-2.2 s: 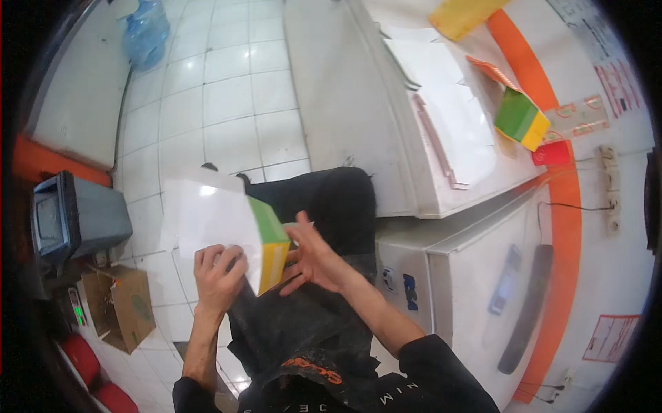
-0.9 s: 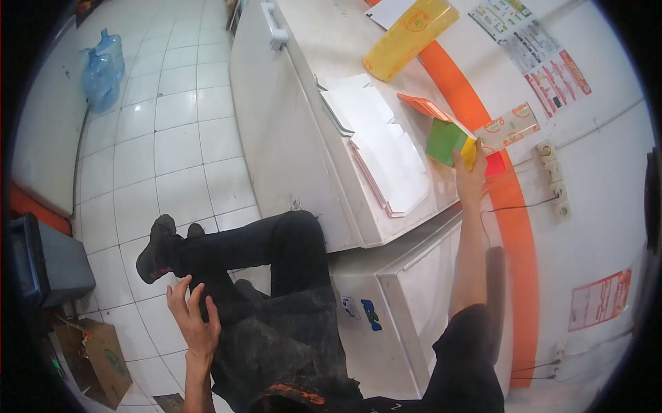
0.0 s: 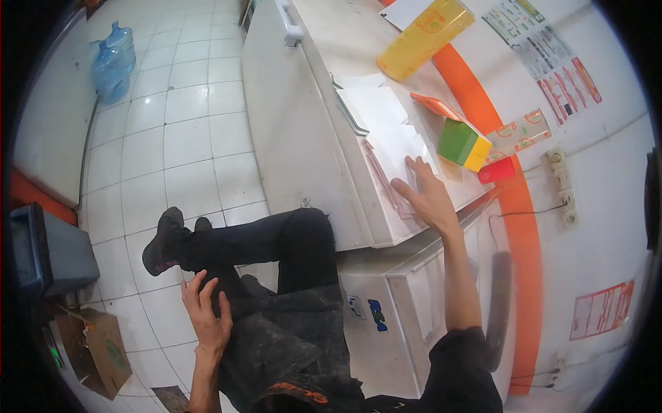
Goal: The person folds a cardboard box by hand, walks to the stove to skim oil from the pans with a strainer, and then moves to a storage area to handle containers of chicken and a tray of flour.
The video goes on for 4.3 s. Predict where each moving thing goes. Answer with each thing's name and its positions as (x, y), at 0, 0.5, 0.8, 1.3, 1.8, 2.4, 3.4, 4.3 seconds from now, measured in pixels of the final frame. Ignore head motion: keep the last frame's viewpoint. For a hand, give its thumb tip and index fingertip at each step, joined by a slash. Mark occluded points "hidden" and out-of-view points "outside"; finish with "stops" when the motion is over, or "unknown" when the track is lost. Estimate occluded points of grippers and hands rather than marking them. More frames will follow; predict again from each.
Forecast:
food box blank with white inside: (391, 141) (394, 141) (455, 115) (256, 258) (251, 254) (251, 244) (244, 238) (242, 238)
left hand: (219, 296)/(214, 282) (220, 296)/(213, 281) (228, 294)/(218, 279) (252, 286)/(237, 266) (239, 285)/(230, 271) (243, 284)/(229, 278) (241, 284)/(234, 286) (238, 284)/(223, 284)
right hand: (394, 184)/(412, 160) (416, 176)/(415, 184) (489, 163)/(476, 172) (266, 317)/(263, 304) (291, 282)/(297, 262) (288, 267)/(287, 252) (281, 269)/(280, 264) (272, 274)/(271, 271)

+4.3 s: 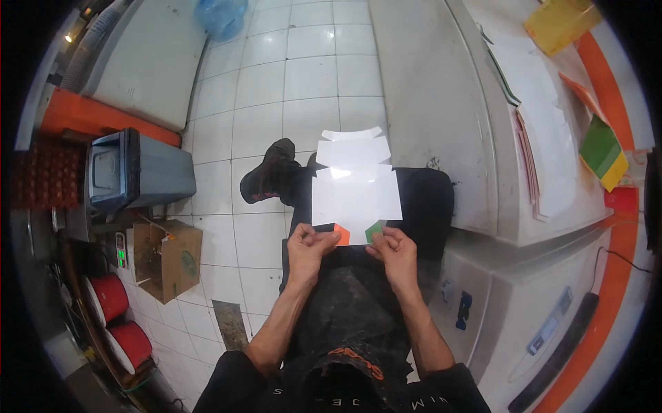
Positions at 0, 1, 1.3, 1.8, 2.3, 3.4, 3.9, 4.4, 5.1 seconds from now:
food box blank with white inside: (355, 186) (365, 215) (347, 228) (359, 236) (364, 234) (361, 205) (356, 206) (359, 204) (348, 213)
left hand: (336, 235)/(319, 231) (320, 227)/(333, 216) (330, 231)/(331, 224) (341, 245)/(343, 237) (336, 245)/(349, 243) (341, 232)/(357, 235) (353, 224)/(345, 220) (355, 236)/(339, 207) (362, 244)/(372, 237)
right hand: (377, 234)/(377, 230) (403, 225)/(402, 216) (396, 227)/(384, 221) (379, 242)/(381, 239) (384, 237)/(386, 237) (381, 250)/(385, 231) (395, 248)/(412, 226) (384, 265)/(411, 239) (389, 242)/(415, 209)

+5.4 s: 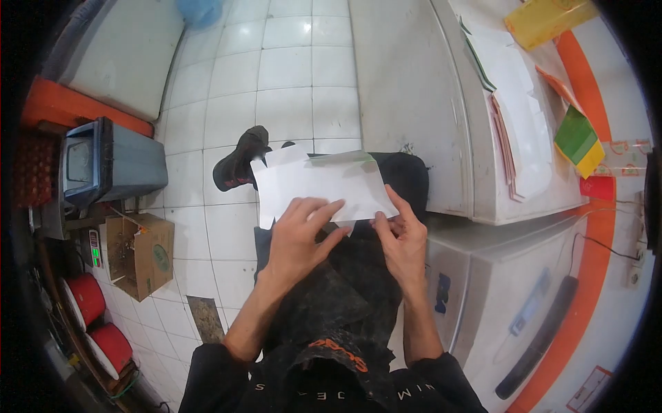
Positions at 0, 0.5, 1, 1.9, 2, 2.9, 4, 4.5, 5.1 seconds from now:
food box blank with white inside: (323, 188) (307, 192) (331, 182) (333, 179) (333, 179) (324, 186) (346, 181) (363, 182) (353, 173)
left hand: (338, 230)/(331, 200) (346, 207)/(351, 200) (343, 199)/(345, 186) (352, 216)/(355, 198) (352, 216)/(355, 199) (353, 223)/(357, 206) (319, 247)/(324, 243) (317, 231)/(326, 223) (346, 237)/(350, 229)
right hand: (380, 217)/(388, 191) (358, 210)/(384, 182) (374, 206)/(378, 200) (370, 215)/(377, 210) (370, 215)/(377, 211) (370, 219)/(374, 212) (383, 220)/(376, 213) (394, 232)/(386, 237) (366, 237)/(361, 239)

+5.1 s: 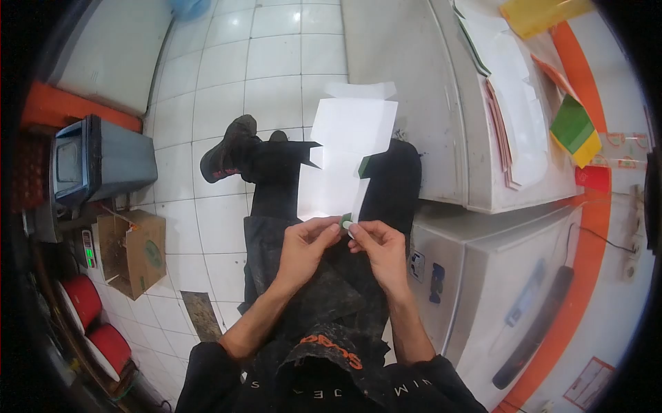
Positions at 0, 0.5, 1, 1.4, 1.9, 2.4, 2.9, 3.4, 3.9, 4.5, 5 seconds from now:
food box blank with white inside: (342, 160) (333, 160) (340, 157) (330, 183) (319, 179) (310, 178) (303, 180) (300, 194) (311, 198) (325, 228) (329, 221)
left hand: (336, 227)/(341, 218) (333, 232)/(337, 219) (338, 233)/(342, 220) (341, 215)/(338, 223) (343, 179)/(338, 182) (339, 208)/(342, 201) (337, 214)/(339, 204) (337, 220)/(337, 209) (314, 226)/(316, 214) (293, 219)/(296, 216) (348, 240)/(343, 206)
right hand: (357, 227)/(352, 228) (350, 224)/(347, 225) (343, 235)/(344, 231) (364, 213)/(365, 198) (363, 217)/(368, 217) (352, 208)/(350, 210) (352, 207)/(352, 212) (353, 212)/(350, 206) (369, 206)/(363, 202) (363, 213)/(360, 214) (368, 215)/(366, 216)

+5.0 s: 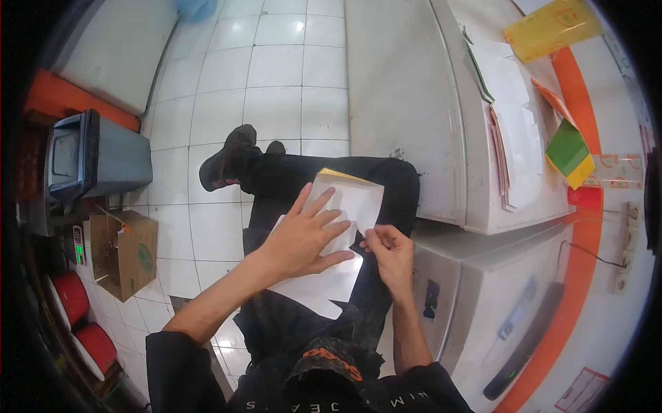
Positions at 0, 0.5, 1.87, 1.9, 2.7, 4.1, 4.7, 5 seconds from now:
food box blank with white inside: (331, 237) (304, 215) (314, 173) (315, 173) (317, 181) (302, 221) stops
left hand: (351, 257)/(347, 224) (334, 234)/(330, 227) (331, 223)/(320, 201) (331, 224)/(320, 202) (329, 231)/(347, 207) (331, 231)/(335, 222) (338, 234)/(340, 223) (334, 232)/(335, 229)
right hand: (369, 233)/(366, 233) (336, 240)/(340, 226) (346, 227)/(341, 225) (345, 227)/(341, 226) (347, 229)/(359, 210) (346, 223)/(346, 222) stops

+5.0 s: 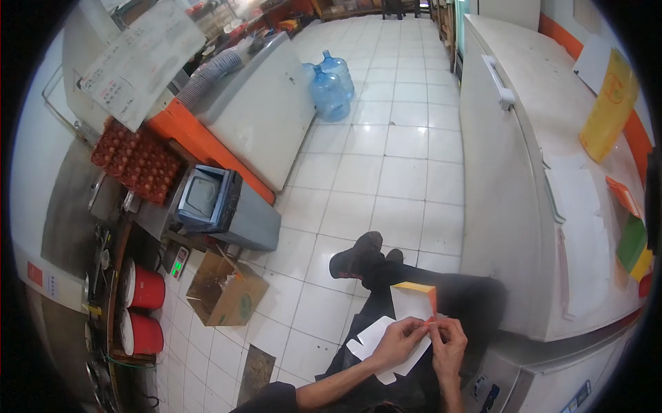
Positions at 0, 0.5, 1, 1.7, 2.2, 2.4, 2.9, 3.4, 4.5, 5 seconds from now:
food box blank with white inside: (407, 320) (404, 319) (402, 315) (395, 315) (396, 316) (398, 316) (395, 315) (393, 316) (387, 328) (391, 365)
left hand: (426, 329)/(427, 328) (420, 332)/(420, 331) (413, 336)/(412, 331) (409, 336)/(407, 333) (408, 334)/(407, 332) (408, 329)/(406, 329) (407, 328)/(406, 329) (402, 331)/(406, 329) (403, 354)/(406, 342) (390, 384)/(405, 379)
right hand: (434, 326)/(436, 325) (429, 329)/(430, 329) (427, 335)/(429, 325) (419, 335)/(420, 329) (419, 334)/(420, 328) (427, 328)/(433, 324) (419, 331)/(421, 331) (416, 331)/(418, 331) (441, 321)/(434, 315) (399, 364)/(410, 350)

